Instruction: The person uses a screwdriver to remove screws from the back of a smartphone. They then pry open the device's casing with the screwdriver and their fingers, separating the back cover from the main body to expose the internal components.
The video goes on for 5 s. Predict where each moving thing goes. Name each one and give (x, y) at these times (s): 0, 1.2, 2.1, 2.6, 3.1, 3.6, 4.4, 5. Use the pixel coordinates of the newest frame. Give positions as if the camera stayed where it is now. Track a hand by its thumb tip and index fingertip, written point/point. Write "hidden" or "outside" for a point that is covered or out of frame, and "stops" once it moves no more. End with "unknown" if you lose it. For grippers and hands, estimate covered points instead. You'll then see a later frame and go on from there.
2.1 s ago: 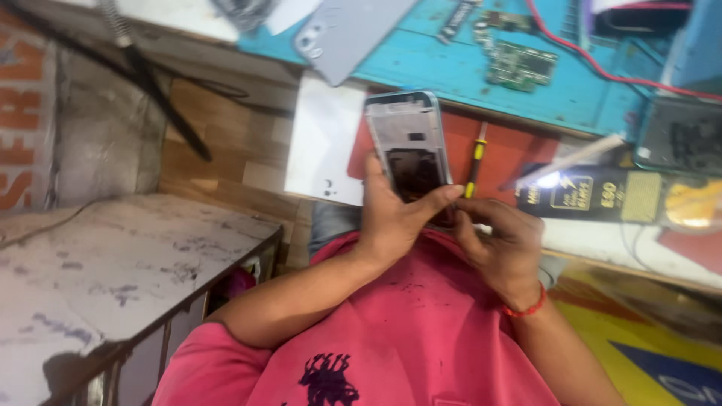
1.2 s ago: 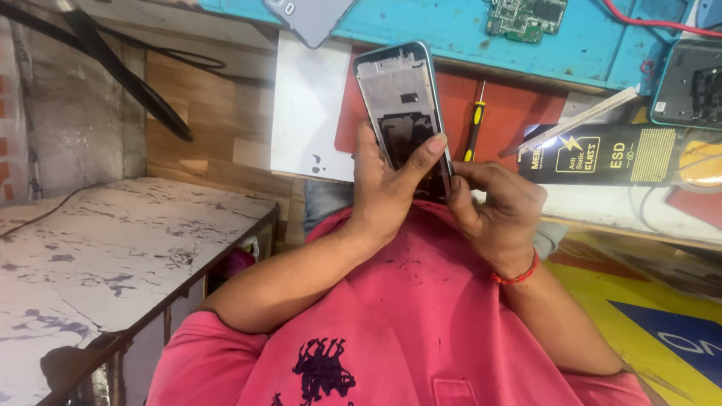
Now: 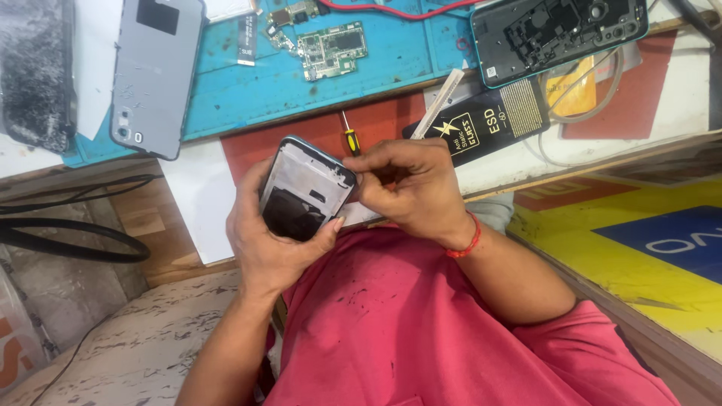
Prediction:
opened smartphone with light blue frame: (306, 192) (311, 221) (270, 194) (281, 190) (286, 184) (265, 208) (280, 204) (293, 189)
left hand: (338, 219)/(275, 159) (323, 245)/(313, 187) (312, 194)/(207, 177) (316, 191)/(222, 173) (299, 229)/(186, 216) (214, 217)/(249, 151) (303, 224)/(246, 163) (330, 216)/(243, 161)
right hand: (359, 177)/(350, 166) (355, 204)/(344, 195) (353, 213)/(325, 204) (329, 209)/(283, 186) (332, 203)/(325, 188) (331, 270)/(306, 249) (360, 250)/(329, 233) (371, 226)/(336, 204)

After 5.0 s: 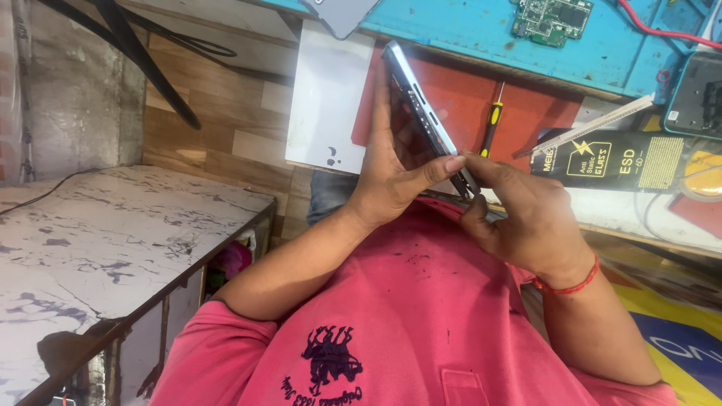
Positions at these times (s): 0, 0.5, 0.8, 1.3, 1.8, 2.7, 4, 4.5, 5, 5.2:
opened smartphone with light blue frame: (426, 121) (429, 124) (440, 140) (452, 136) (452, 134) (421, 154) (423, 165) (386, 136) (402, 104) (409, 100)
left hand: (454, 165)/(381, 67) (445, 174)/(386, 70) (465, 192)/(405, 73) (468, 193)/(405, 77) (467, 191)/(407, 76) (404, 127)/(462, 134) (356, 142)/(413, 95) (388, 172)/(335, 79) (428, 121)/(358, 38) (444, 117)/(364, 30)
right hand: (474, 195)/(469, 156) (489, 183)/(479, 147) (506, 90)/(487, 58) (492, 108)/(495, 74) (490, 112)/(495, 70) (483, 147)/(474, 90) (426, 188)/(425, 104) (442, 188)/(448, 91) (465, 157)/(458, 130) (457, 156)/(457, 133)

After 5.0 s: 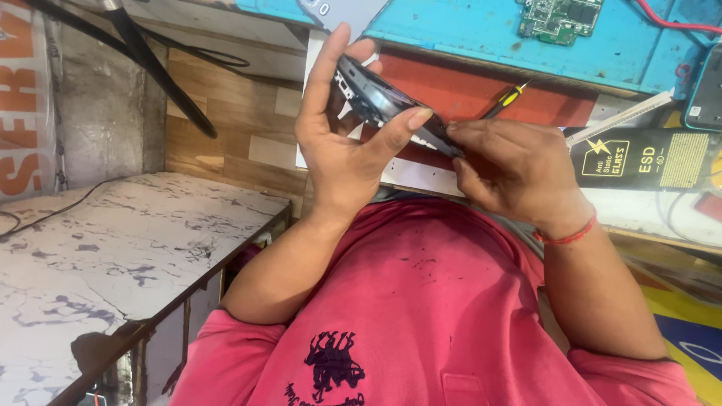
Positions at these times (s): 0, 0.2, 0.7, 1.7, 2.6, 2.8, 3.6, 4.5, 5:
opened smartphone with light blue frame: (395, 107) (402, 103) (420, 96) (413, 80) (415, 85) (414, 87) (399, 117) (394, 159) (415, 188)
left hand: (420, 123)/(347, 45) (435, 119)/(352, 38) (465, 129)/(379, 32) (458, 92)/(377, 13) (456, 101)/(373, 20) (449, 109)/(364, 26) (420, 143)/(344, 64) (338, 218)/(333, 120) (353, 175)/(438, 165)
right hand: (462, 157)/(453, 130) (454, 156)/(452, 133) (462, 146)/(469, 127) (472, 135)/(467, 122) (467, 138)/(468, 122) (473, 136)/(469, 122) (470, 151)/(463, 123) (453, 170)/(436, 95) (481, 182)/(441, 127)

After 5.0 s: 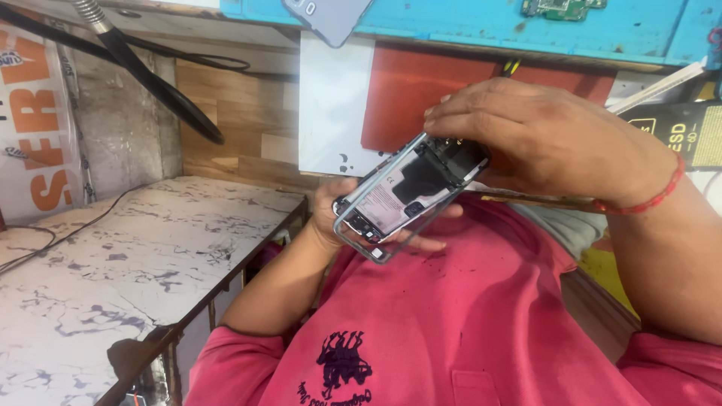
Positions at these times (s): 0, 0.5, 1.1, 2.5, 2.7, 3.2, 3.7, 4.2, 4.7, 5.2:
opened smartphone with light blue frame: (412, 189) (420, 172) (416, 151) (438, 160) (441, 165) (429, 149) (437, 141) (435, 145) (440, 149) (442, 156)
left hand: (348, 180)/(437, 163) (377, 162)/(448, 142) (382, 137)/(435, 113) (432, 164)/(428, 105) (441, 171)/(432, 111) (452, 171)/(385, 88) (450, 180)/(392, 82) (449, 181)/(393, 83) (449, 189)/(405, 92) (455, 193)/(409, 93)
right hand: (480, 180)/(431, 128) (473, 189)/(456, 125) (423, 237)/(432, 223) (447, 142)/(452, 108) (450, 142)/(454, 112) (460, 131)/(480, 64) (480, 123)/(489, 73) (484, 128)/(482, 73) (488, 115)/(490, 84) (491, 122)/(489, 88)

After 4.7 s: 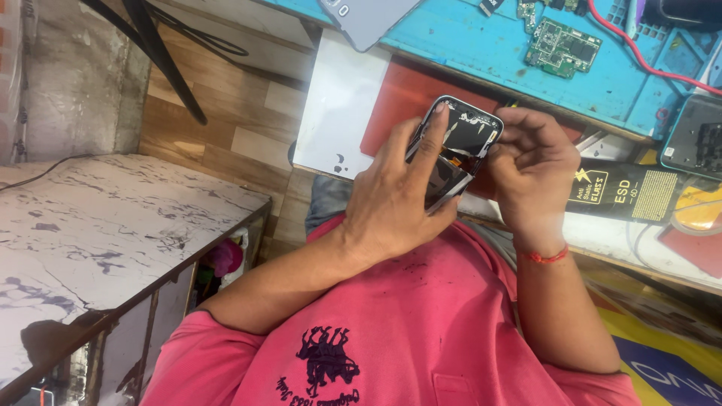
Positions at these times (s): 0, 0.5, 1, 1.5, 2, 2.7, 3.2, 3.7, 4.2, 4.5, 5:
opened smartphone with light blue frame: (450, 164) (451, 170) (425, 201) (426, 205) (398, 175) (401, 173) (406, 175) (406, 175) (411, 180) (411, 180) (419, 185)
yellow and black screwdriver: (511, 117) (511, 117) (511, 117) (511, 117) (511, 117) (576, 163) (514, 150) (506, 147) (507, 163) (508, 164) (536, 172)
left hand: (452, 203)/(437, 101) (458, 207)/(439, 103) (411, 157)/(464, 195) (408, 166)/(476, 178) (375, 145)/(426, 103) (384, 135)/(438, 105) (396, 132)/(448, 111) (398, 134)/(447, 110) (415, 146)/(453, 116) (420, 148)/(455, 118) (433, 156)/(465, 122)
right hand: (496, 140)/(504, 112) (498, 147)/(503, 115) (475, 174)/(489, 129) (500, 163)/(496, 123) (580, 165)/(592, 151) (605, 170)/(617, 155) (545, 160)/(600, 157) (533, 160)/(588, 154) (518, 177)/(515, 170) (512, 174)/(521, 168) (529, 176)/(551, 169)

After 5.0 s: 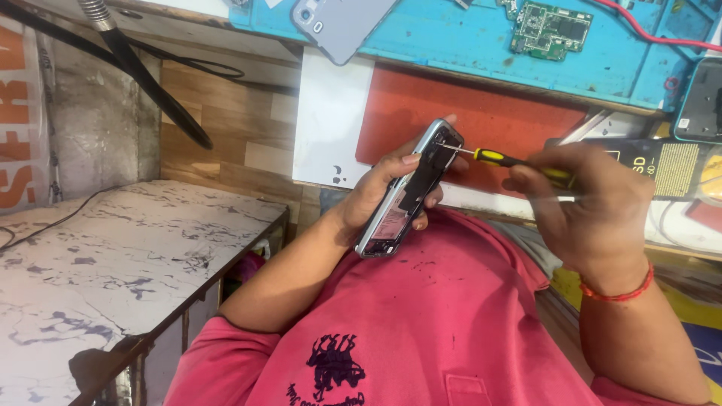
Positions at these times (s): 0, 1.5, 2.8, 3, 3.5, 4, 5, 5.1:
opened smartphone with light blue frame: (410, 188) (410, 194) (433, 220) (434, 221) (435, 220) (442, 217) (380, 197) (386, 200)
yellow and black screwdriver: (517, 165) (518, 171) (557, 188) (554, 190) (558, 188) (553, 175) outside (501, 47)
left hand: (417, 160)/(450, 121) (437, 167)/(445, 119) (461, 197)/(475, 143) (464, 199)/(477, 144) (466, 200)/(479, 148) (462, 191)/(475, 145) (375, 172)/(390, 114) (390, 179)/(388, 113)
right hand: (513, 169)/(532, 159) (511, 182)/(531, 164) (473, 176)/(527, 182) (475, 176)/(524, 183) (476, 177)/(526, 182) (474, 171)/(523, 179) (455, 32)/(497, 26) (482, 87)/(516, 85)

